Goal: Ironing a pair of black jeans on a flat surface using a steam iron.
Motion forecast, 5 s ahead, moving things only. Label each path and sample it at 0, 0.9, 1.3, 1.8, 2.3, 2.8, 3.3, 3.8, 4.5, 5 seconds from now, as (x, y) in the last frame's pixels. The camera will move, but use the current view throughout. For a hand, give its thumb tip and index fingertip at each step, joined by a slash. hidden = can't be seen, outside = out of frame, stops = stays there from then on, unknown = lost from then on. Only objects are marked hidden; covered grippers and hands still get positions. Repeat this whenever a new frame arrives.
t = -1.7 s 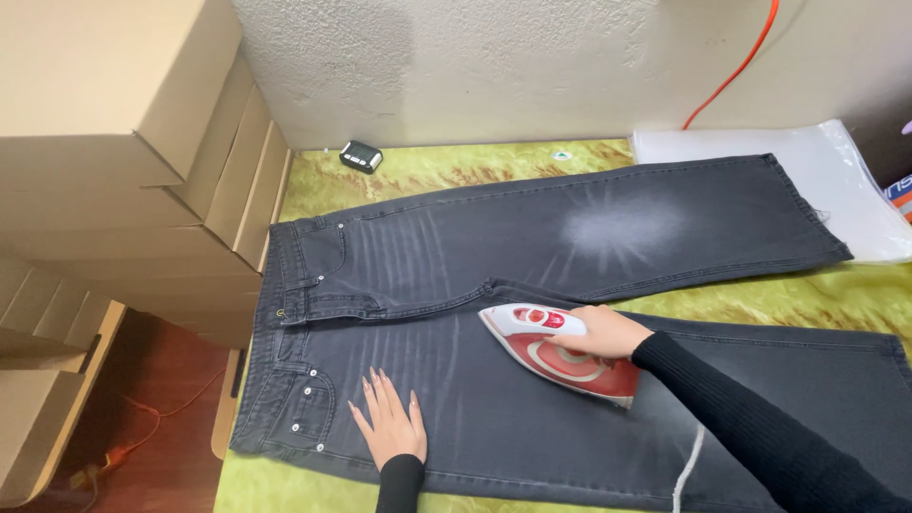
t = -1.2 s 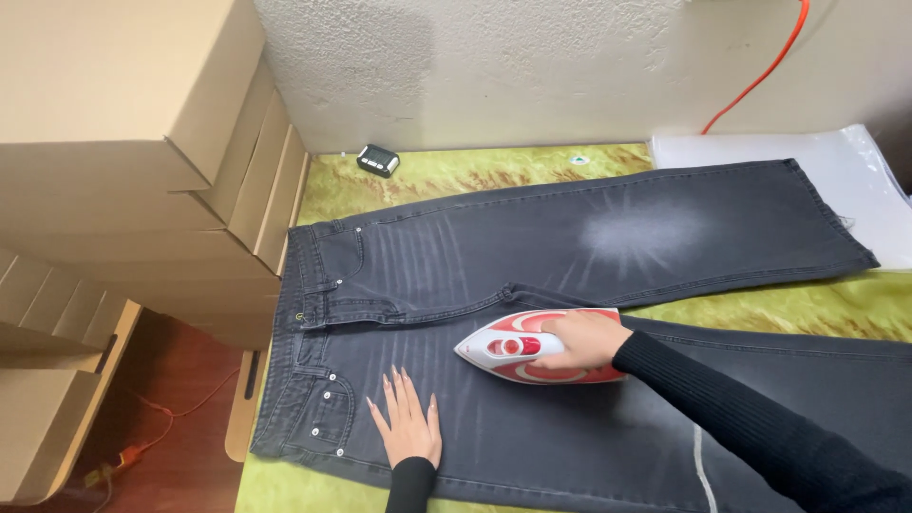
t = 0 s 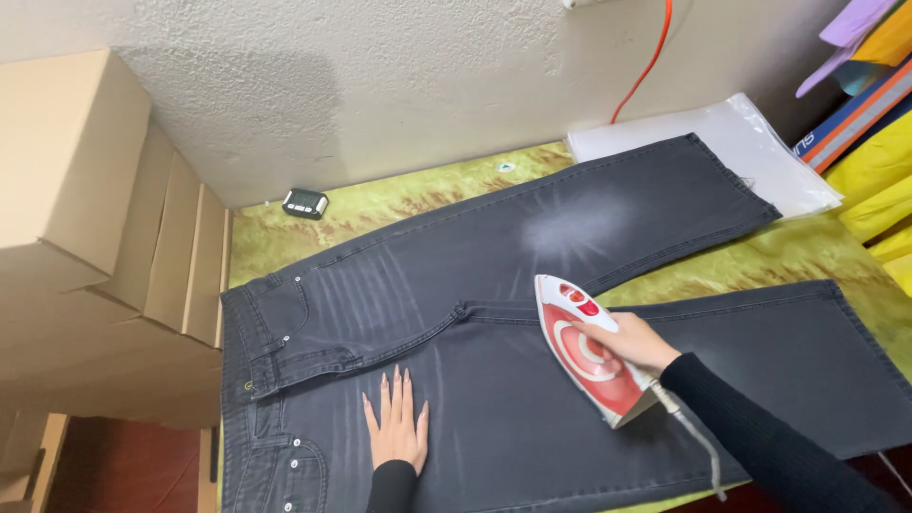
red and white steam iron: (591, 346) (493, 369) (557, 375) (599, 391) (528, 421) (695, 406) (854, 389) (882, 374) (742, 400) (593, 431)
left hand: (426, 408)/(406, 374) (456, 367)/(448, 338) (478, 366)/(471, 332) (478, 371)/(471, 337) (472, 373)/(464, 340) (549, 378)/(537, 343) (628, 374)/(617, 340) (633, 381)/(625, 345) (569, 398)/(568, 363) (481, 409)/(474, 376)
right hand: (571, 325)/(597, 343) (480, 351)/(493, 373) (547, 357)/(558, 377) (597, 369)/(602, 379) (519, 410)/(528, 430) (687, 386)/(703, 409) (852, 367)/(884, 400) (897, 346)/(876, 347) (735, 380)/(759, 407) (582, 425)/(598, 441)

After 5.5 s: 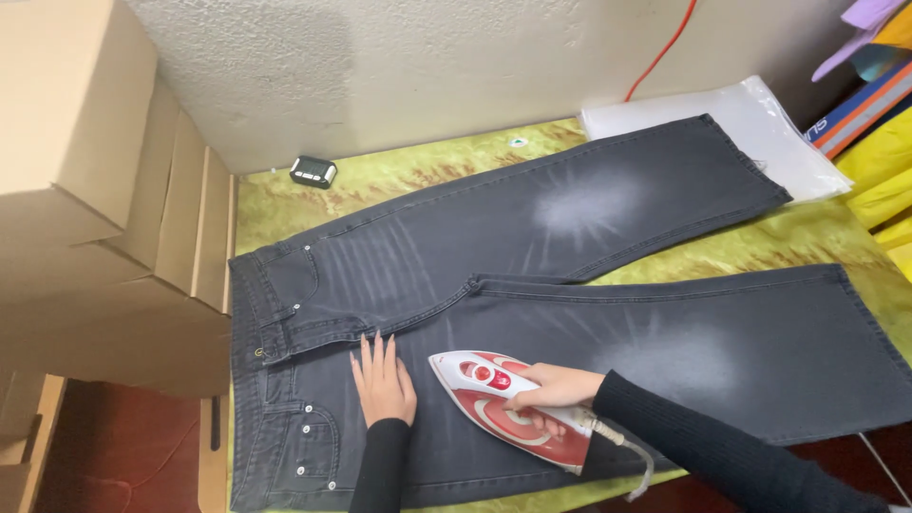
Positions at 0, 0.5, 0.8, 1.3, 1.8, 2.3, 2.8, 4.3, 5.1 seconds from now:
red and white steam iron: (513, 406) (576, 343) (592, 271) (473, 234) (373, 282) (347, 279) (407, 276) (396, 280) (389, 280)
left hand: (396, 364)/(392, 338) (455, 302)/(452, 279) (468, 300)/(462, 278) (473, 345)/(479, 321) (309, 344)/(269, 331) (310, 347)/(268, 328) (306, 348)/(270, 327) (302, 347)/(268, 328) (307, 348)/(276, 328)
right hand: (505, 409)/(522, 413) (576, 357)/(590, 346) (594, 273)/(605, 259) (480, 240)/(474, 218) (379, 280)/(381, 267) (356, 277)/(363, 264) (418, 273)/(424, 259) (409, 279)/(413, 267) (399, 278)/(404, 267)

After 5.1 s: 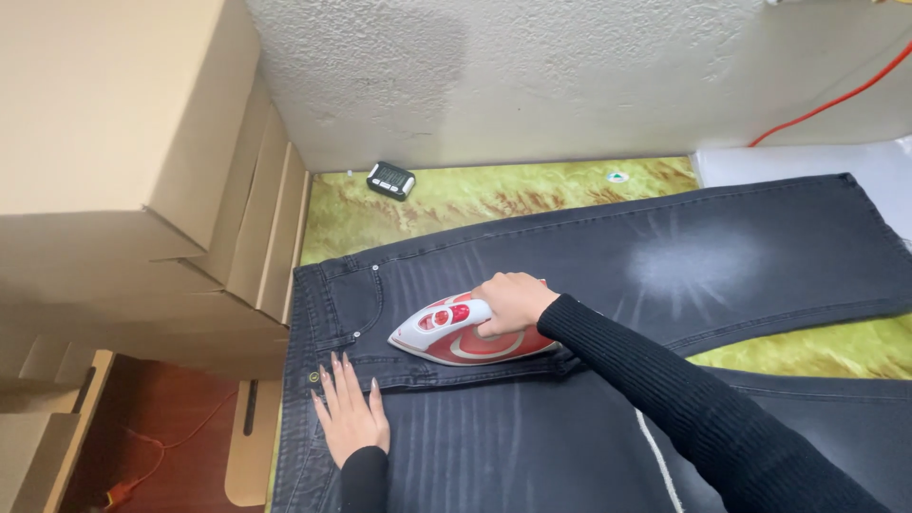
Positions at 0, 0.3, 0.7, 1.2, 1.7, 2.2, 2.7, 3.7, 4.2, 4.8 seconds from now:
red and white steam iron: (473, 329) (526, 328) (536, 328) (445, 326) (488, 330) (559, 326) (454, 326) (442, 329) (444, 331) (386, 311)
right hand: (485, 329)/(491, 316) (541, 331)/(544, 315) (555, 330)/(559, 317) (451, 328)/(458, 312) (503, 332)/(504, 313) (579, 328)/(579, 313) (463, 329)/(471, 311) (446, 325)/(460, 310) (453, 328)/(461, 313) (385, 303)/(399, 294)

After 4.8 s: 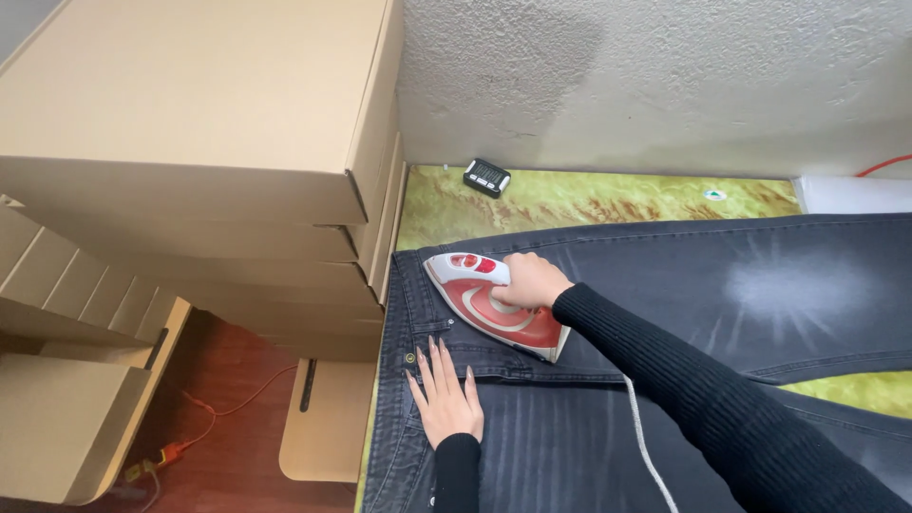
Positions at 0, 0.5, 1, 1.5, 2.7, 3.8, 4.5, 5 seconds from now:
red and white steam iron: (497, 301) (545, 327) (597, 330) (555, 298) (579, 302) (646, 299) (721, 302) (636, 307)
left hand: (469, 373)/(441, 342) (471, 375)/(443, 345) (471, 376)/(444, 345) (471, 374)/(443, 345) (470, 376)/(441, 347) (507, 350)/(473, 324) (569, 345)/(545, 321) (552, 357)/(535, 322)
right hand: (499, 292)/(510, 285) (557, 326)/(558, 313) (611, 329)/(615, 318) (559, 289)/(572, 285) (580, 288)/(584, 293) (627, 268)/(651, 294) (713, 272)/(713, 291) (618, 282)/(634, 299)

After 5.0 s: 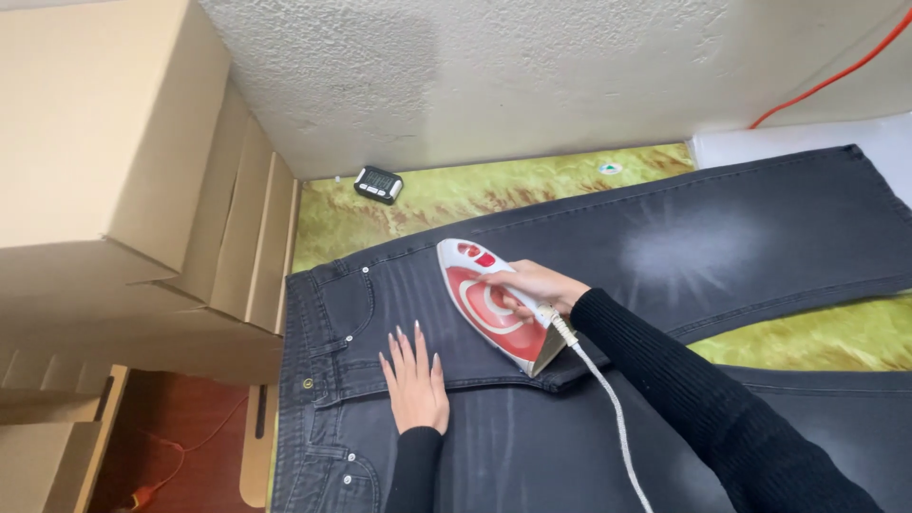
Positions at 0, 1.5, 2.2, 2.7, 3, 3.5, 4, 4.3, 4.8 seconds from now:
red and white steam iron: (499, 302) (606, 307) (458, 317) (447, 295) (477, 323) (533, 292) (616, 286) (611, 285) (508, 301)
left hand: (435, 361)/(416, 328) (416, 377)/(378, 356) stops
right hand: (479, 279)/(497, 294) (591, 296)/(621, 309) (440, 319)/(471, 320) (420, 285)/(450, 290) (463, 324)/(496, 325) (505, 264)/(537, 290) (606, 253)/(621, 280) (600, 251)/(621, 276) (483, 278)/(516, 301)

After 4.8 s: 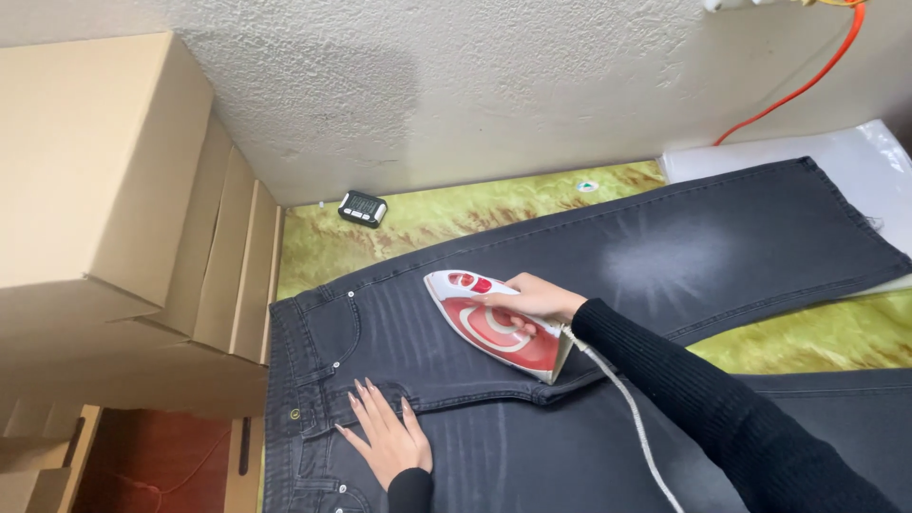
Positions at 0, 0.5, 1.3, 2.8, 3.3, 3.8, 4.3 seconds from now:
red and white steam iron: (499, 321) (500, 304) (620, 280) (639, 304) (636, 306) (570, 318) (657, 293)
left hand: (404, 404)/(366, 384) (404, 404)/(368, 384) (406, 406)/(370, 385) (406, 407)/(371, 388) (405, 407)/(369, 387) (470, 344)/(443, 314) (578, 332)/(532, 304)
right hand: (473, 299)/(508, 319) (481, 275)/(502, 304) (615, 244)/(623, 274) (627, 277)/(656, 298) (629, 277)/(644, 300) (554, 300)/(550, 317) (647, 266)/(638, 282)

